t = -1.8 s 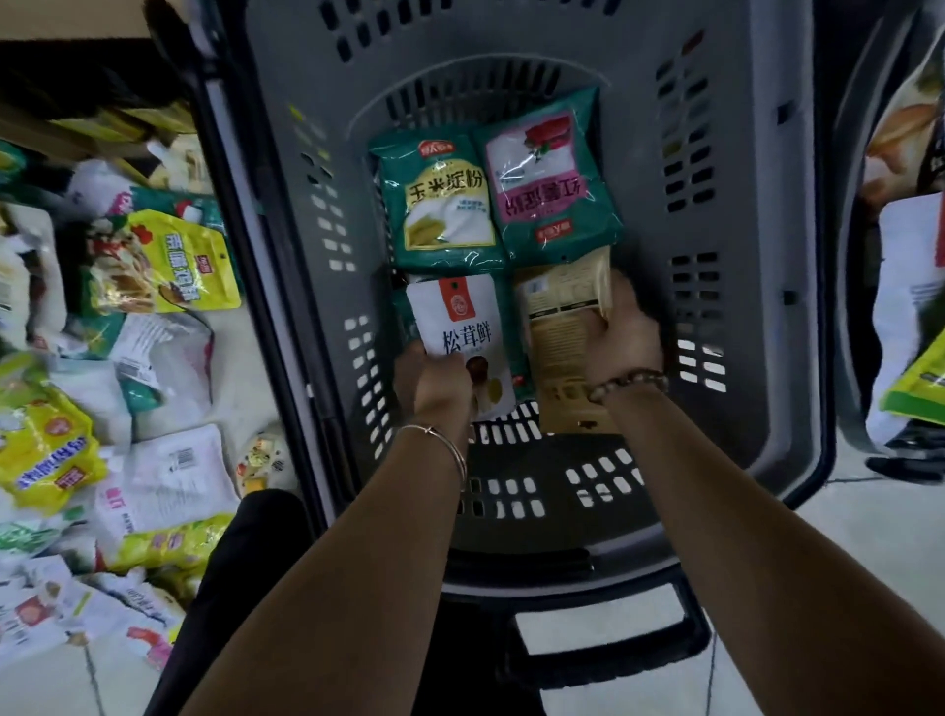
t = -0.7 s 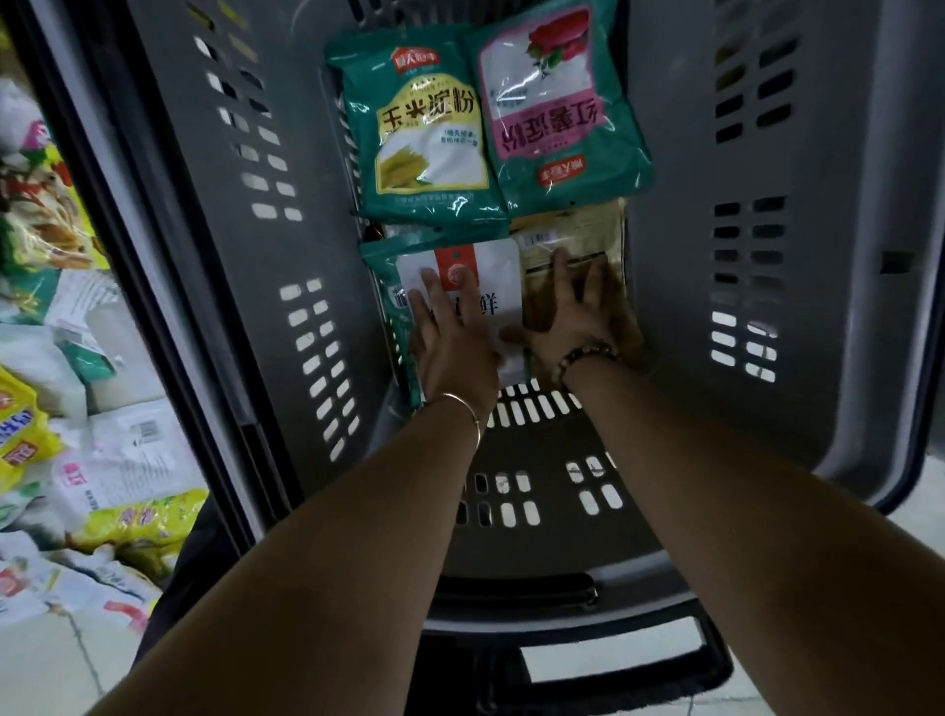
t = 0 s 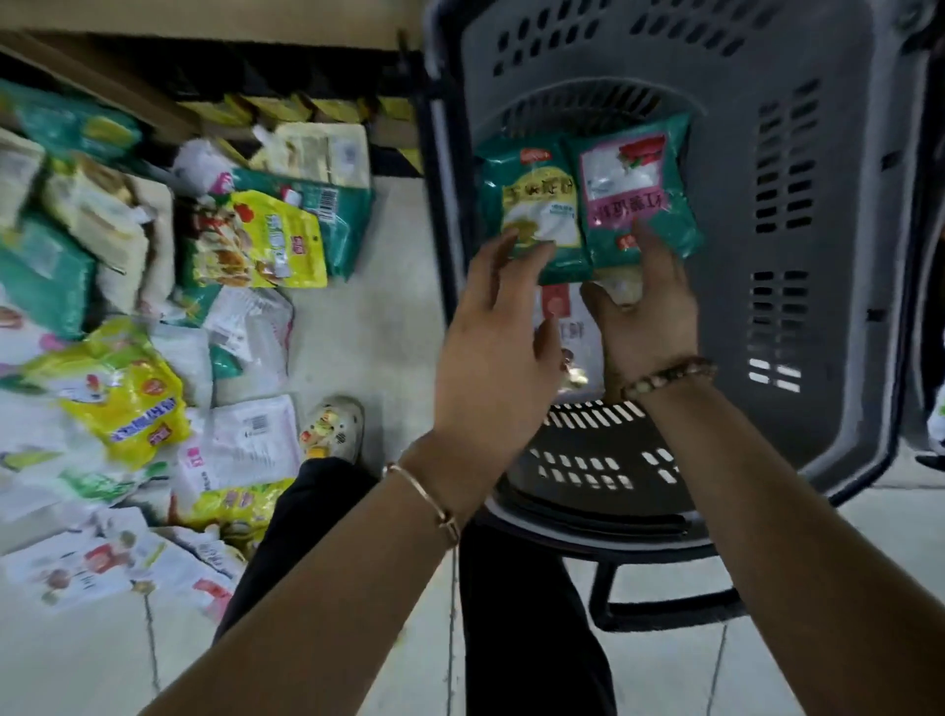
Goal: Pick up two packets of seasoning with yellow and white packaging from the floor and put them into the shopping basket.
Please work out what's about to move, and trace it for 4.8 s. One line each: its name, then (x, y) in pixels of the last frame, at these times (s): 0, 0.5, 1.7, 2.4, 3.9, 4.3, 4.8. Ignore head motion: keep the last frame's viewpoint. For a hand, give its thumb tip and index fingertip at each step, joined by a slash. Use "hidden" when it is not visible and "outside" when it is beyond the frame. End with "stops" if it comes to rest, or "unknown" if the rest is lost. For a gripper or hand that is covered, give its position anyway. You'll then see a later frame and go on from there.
yellow spouted chicken seasoning pouch: (258, 244) (258, 244) (216, 270) (187, 333) (152, 356) outside (14, 497)
white and pink starch packet: (248, 332) (243, 311) (233, 343) (227, 385) (214, 324) (125, 317) (395, 515)
left hand: (522, 312)/(519, 237) (181, 316)/(166, 287) (205, 315)/(141, 289) (220, 344)/(208, 325) (146, 364)/(151, 371) outside (42, 407)/(64, 387)
right hand: (580, 276)/(626, 211) (248, 267)/(279, 215) (229, 224)/(221, 232) (123, 292)/(122, 280) (228, 285)/(228, 273) (174, 195)/(169, 192) (519, 258)/(506, 262)

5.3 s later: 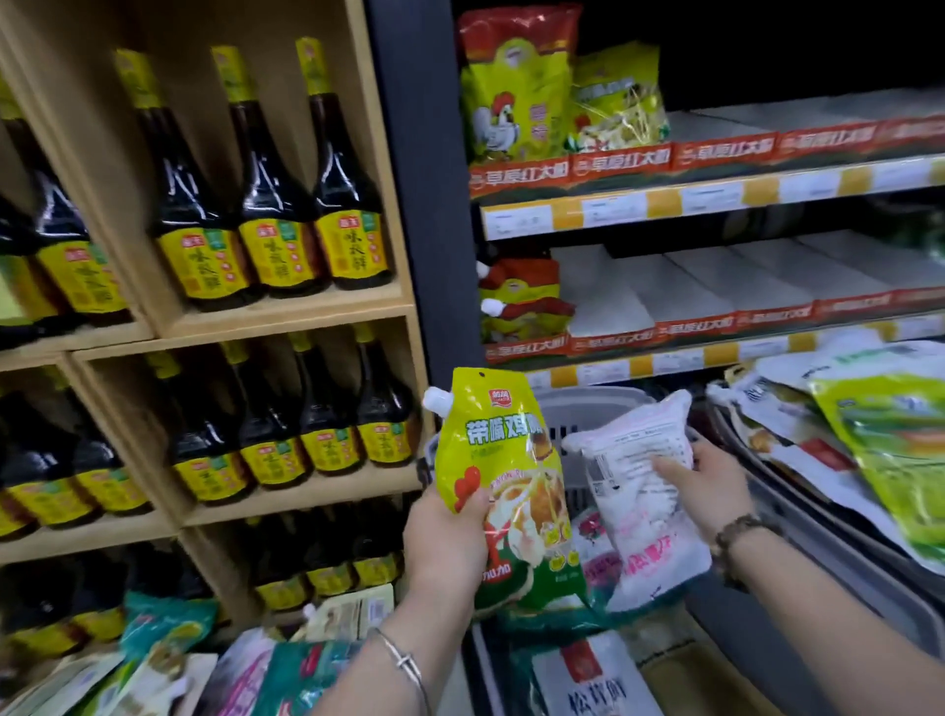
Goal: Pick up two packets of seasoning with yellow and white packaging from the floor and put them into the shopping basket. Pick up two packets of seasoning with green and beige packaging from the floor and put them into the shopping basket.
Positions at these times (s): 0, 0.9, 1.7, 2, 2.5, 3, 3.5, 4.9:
yellow spouted chicken seasoning pouch: (505, 490) (549, 572) (541, 580) (541, 582) (510, 569) stops
white and pink starch packet: (642, 502) (610, 557) (626, 571) (626, 571) (628, 582) stops
green sweet potato starch packet: (307, 679) (307, 679) (307, 679) (307, 679) (307, 679) (307, 679) (307, 679) (269, 677)
left hand: (480, 485)/(483, 484) (521, 578)/(509, 576) (575, 599)/(540, 570) (575, 600)/(541, 571) (570, 504)/(551, 498) (376, 483)/(361, 462) (206, 592)/(193, 595) (258, 661)/(264, 657)
right hand: (654, 457)/(664, 474) (626, 520)/(627, 522) (597, 587)/(594, 541) (590, 588)/(589, 541) (614, 525)/(603, 481) (407, 470)/(395, 434) (324, 586)/(317, 564) (303, 642)/(296, 648)

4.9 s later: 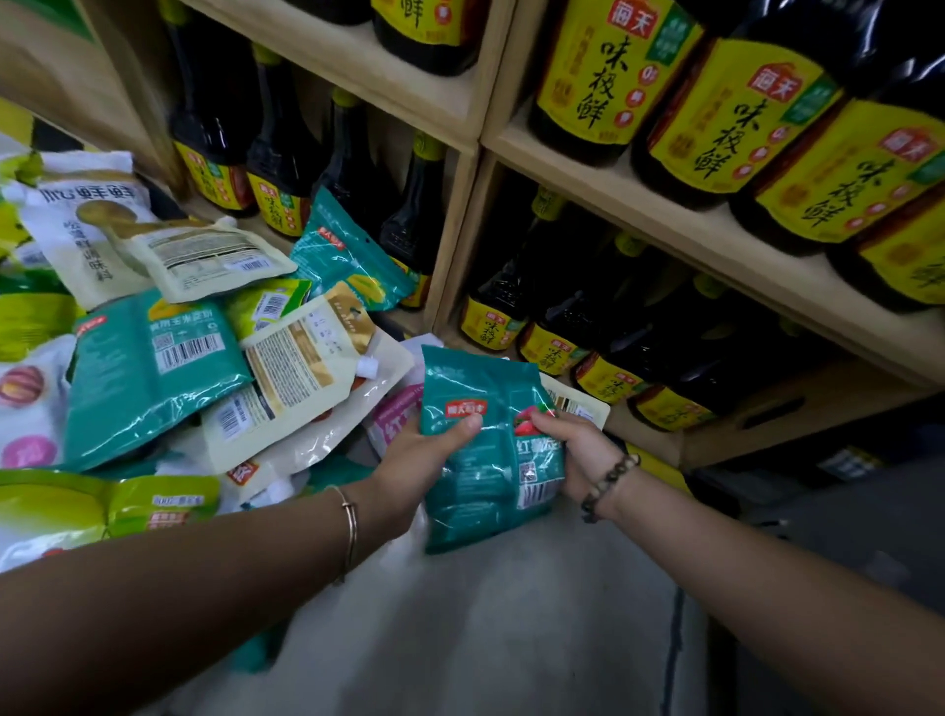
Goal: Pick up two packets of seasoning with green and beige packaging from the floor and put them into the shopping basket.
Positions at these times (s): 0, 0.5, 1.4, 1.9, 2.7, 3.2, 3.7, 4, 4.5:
green sweet potato starch packet: (487, 447) (441, 444) (461, 448) (579, 408) outside outside hidden outside outside
beige spouted seasoning pouch: (576, 403) (540, 429) (550, 479) (671, 449) outside hidden outside outside outside
left hand: (474, 412)/(471, 405) (423, 397)/(432, 403) (438, 394)/(449, 406) (546, 354)/(562, 366) (911, 112)/outside unknown
right hand: (521, 421)/(511, 422) (537, 422)/(553, 399) (540, 450)/(548, 439) (687, 403)/(691, 400) outside unknown

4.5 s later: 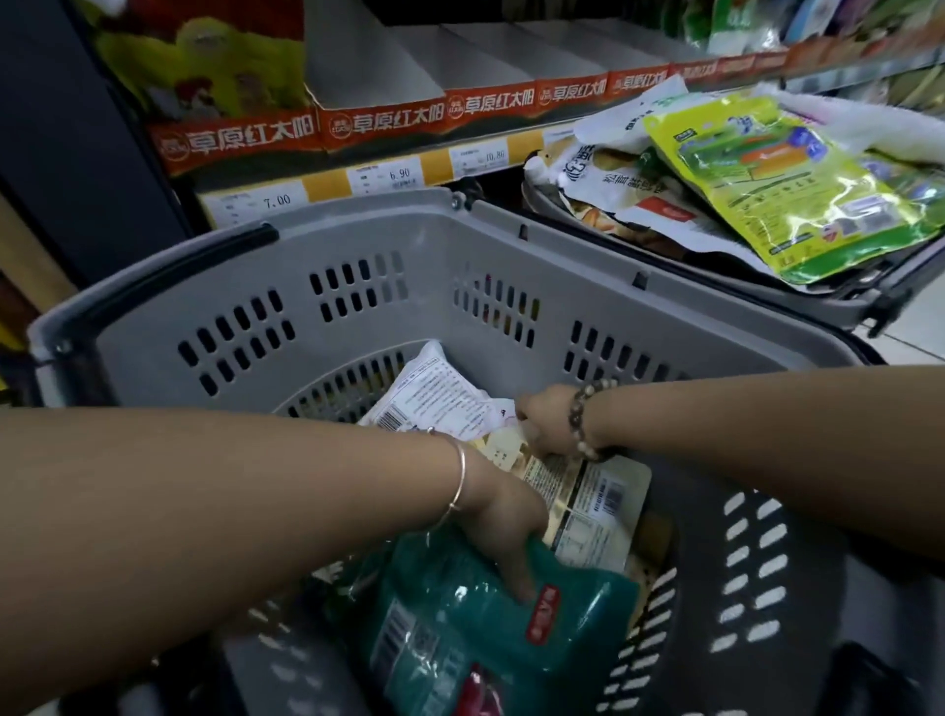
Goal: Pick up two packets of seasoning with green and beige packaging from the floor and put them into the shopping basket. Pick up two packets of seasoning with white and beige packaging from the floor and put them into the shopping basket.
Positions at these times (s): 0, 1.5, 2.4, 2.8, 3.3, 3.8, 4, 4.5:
green sweet potato starch packet: (495, 627) (446, 656) stops
beige spouted seasoning pouch: (576, 499) (541, 496) stops
left hand: (527, 602)/(525, 562) (319, 369)/(346, 356) outside outside outside outside outside unknown
right hand: (530, 448)/(528, 424) (406, 381)/(389, 326) outside outside outside outside outside outside

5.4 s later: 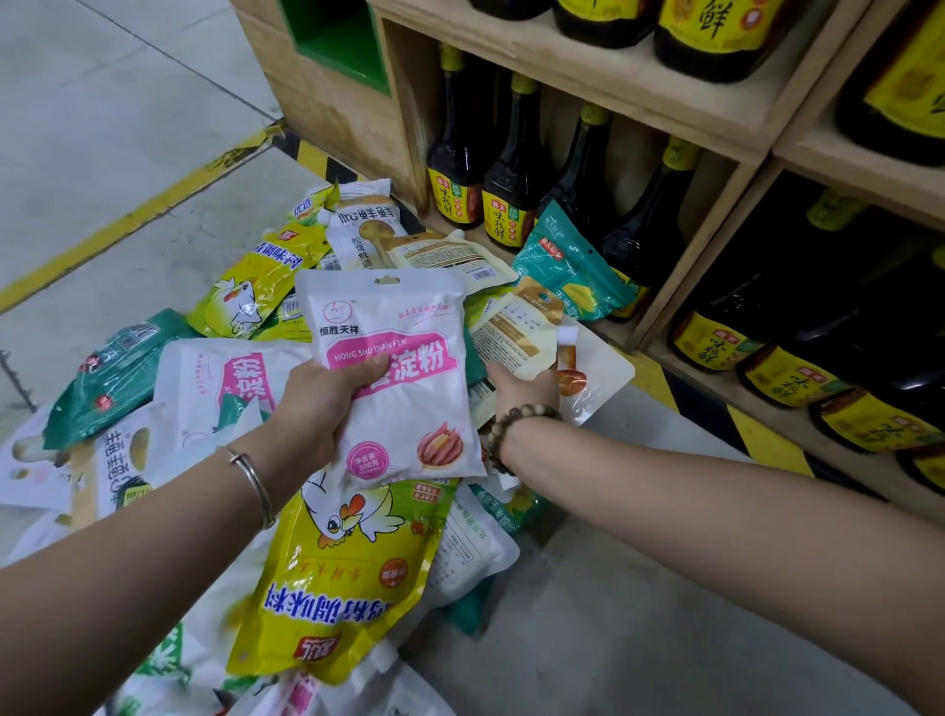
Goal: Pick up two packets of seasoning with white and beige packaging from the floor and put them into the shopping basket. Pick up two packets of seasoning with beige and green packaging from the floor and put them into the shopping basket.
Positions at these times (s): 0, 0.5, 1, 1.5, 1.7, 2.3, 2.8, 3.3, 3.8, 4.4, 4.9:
white and pink starch packet: (393, 376) (412, 361) (585, 347) (883, 248) outside hidden hidden outside outside outside hidden
beige spouted seasoning pouch: (514, 340) (573, 325) (866, 388) outside hidden hidden hidden hidden outside outside hidden
left hand: (392, 357)/(378, 356) (416, 346)/(405, 337) (581, 320)/(576, 312) (843, 219)/(870, 211) outside unknown
right hand: (492, 361)/(525, 365) (602, 324)/(598, 327) (902, 378)/(885, 399) outside unknown

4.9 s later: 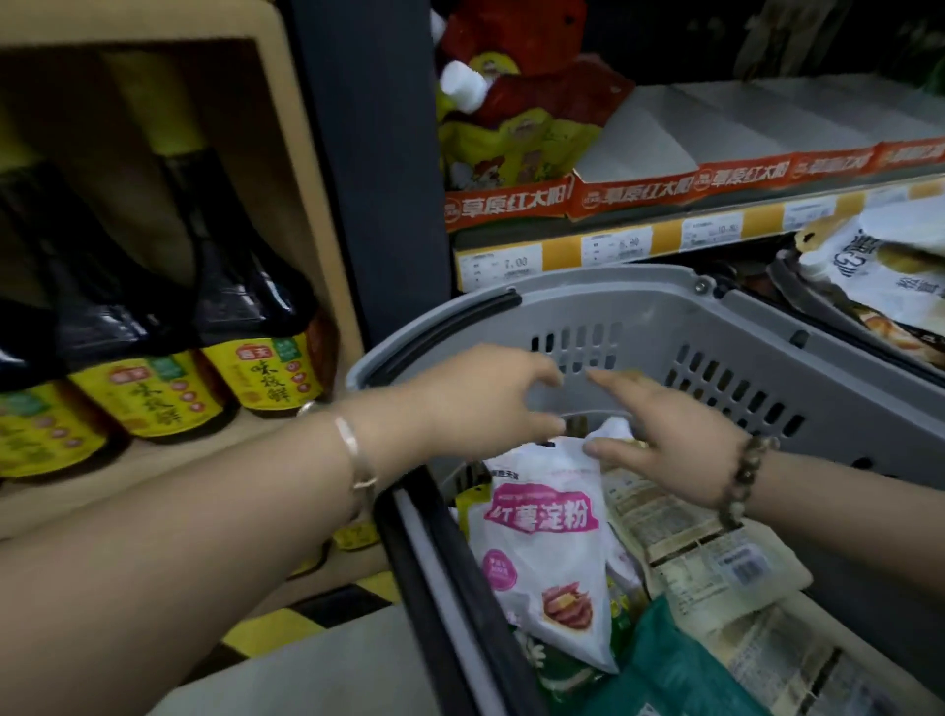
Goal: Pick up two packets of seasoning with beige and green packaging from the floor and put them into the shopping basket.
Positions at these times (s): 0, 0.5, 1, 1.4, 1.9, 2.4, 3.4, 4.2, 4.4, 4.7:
left hand: (560, 415)/(556, 370) outside outside outside outside outside outside outside outside unknown
right hand: (567, 445)/(560, 356) (43, 547)/(20, 401) outside outside outside outside outside outside outside outside

